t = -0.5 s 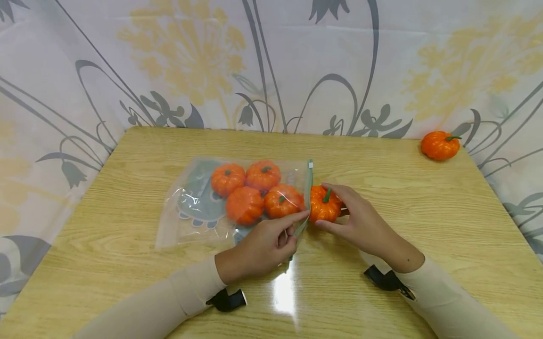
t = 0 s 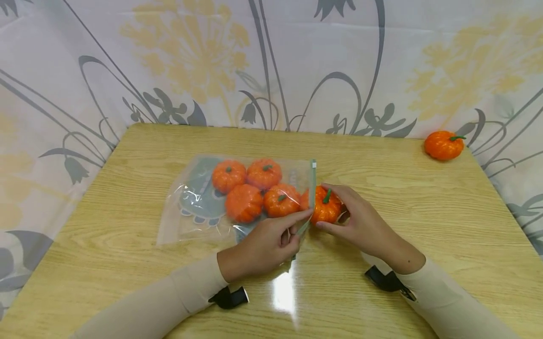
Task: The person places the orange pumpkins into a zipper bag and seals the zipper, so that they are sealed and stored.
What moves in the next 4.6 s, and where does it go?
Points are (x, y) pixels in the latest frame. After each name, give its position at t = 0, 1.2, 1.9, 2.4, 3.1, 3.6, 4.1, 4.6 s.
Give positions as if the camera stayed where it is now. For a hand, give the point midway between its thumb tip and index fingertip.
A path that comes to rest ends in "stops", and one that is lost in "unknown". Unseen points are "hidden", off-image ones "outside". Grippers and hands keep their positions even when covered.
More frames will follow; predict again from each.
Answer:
small orange pumpkin: (322, 205) (315, 214) (313, 211) (311, 208) (307, 204) (304, 204) (300, 205) (297, 206)
right hand: (320, 205) (314, 215) (317, 213) (319, 210) (320, 206) (322, 208) (319, 207) (318, 209)

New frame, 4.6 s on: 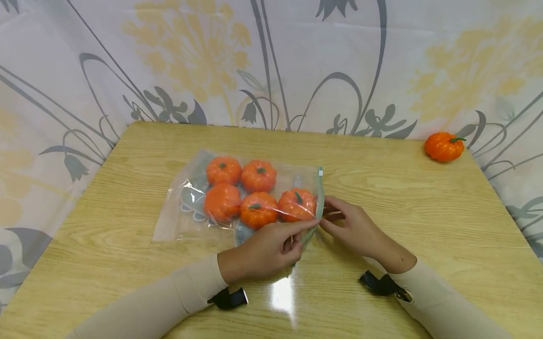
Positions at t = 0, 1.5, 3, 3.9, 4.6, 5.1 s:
small orange pumpkin: (444, 147) (444, 147) (440, 147) (439, 146) (433, 151) (423, 156)
right hand: (318, 209) (351, 181) (433, 151) (436, 142) (434, 147) (424, 151)

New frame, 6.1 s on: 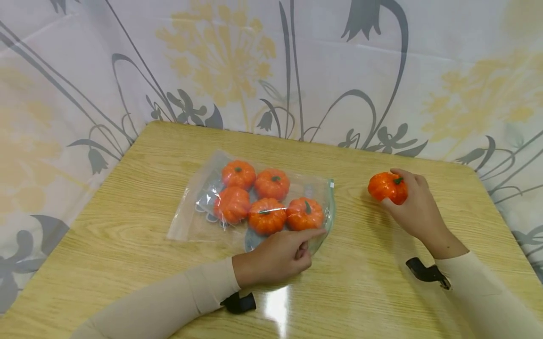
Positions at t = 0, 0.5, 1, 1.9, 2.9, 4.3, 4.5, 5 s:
small orange pumpkin: (388, 188) (365, 197) (358, 200) (349, 207) (339, 213) (324, 217) stops
left hand: (320, 241) (322, 238) (321, 234) (319, 228) (323, 233) (325, 238) stops
right hand: (389, 184) (369, 194) (360, 199) (352, 207) (341, 214) (331, 216) stops

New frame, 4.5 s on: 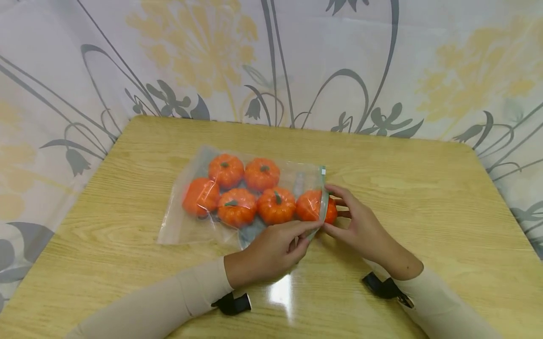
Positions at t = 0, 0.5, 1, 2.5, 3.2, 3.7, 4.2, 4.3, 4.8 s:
small orange pumpkin: (316, 208) (315, 209) (313, 205) (309, 201) (305, 200) stops

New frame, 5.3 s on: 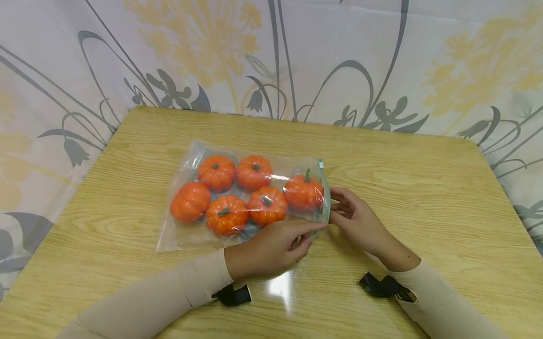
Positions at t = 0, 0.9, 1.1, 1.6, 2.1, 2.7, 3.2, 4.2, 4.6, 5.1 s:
left hand: (323, 232) (322, 232) (322, 232) (320, 232) (317, 234) (317, 238) (324, 180) (317, 156) (315, 160) (316, 154)
right hand: (325, 199) (324, 199) (325, 199) (333, 178) (322, 163) (321, 171) stops

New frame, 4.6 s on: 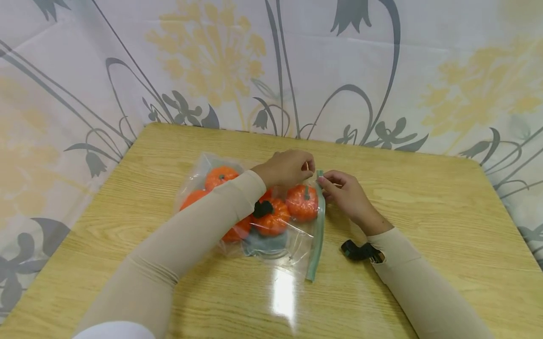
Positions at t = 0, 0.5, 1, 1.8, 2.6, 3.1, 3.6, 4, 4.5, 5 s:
clear zipper bag: (249, 209) (248, 209) (248, 206) (247, 207) (248, 194) (249, 192) (252, 189) stops
left hand: (315, 174) (316, 169) (312, 160) (311, 163) (312, 162) (314, 156) (301, 144) (292, 142) (285, 139) (282, 137)
right hand: (320, 180) (319, 181) (316, 185) (316, 189) (318, 186) (315, 191) (312, 197) (312, 202) (314, 205) (314, 207)

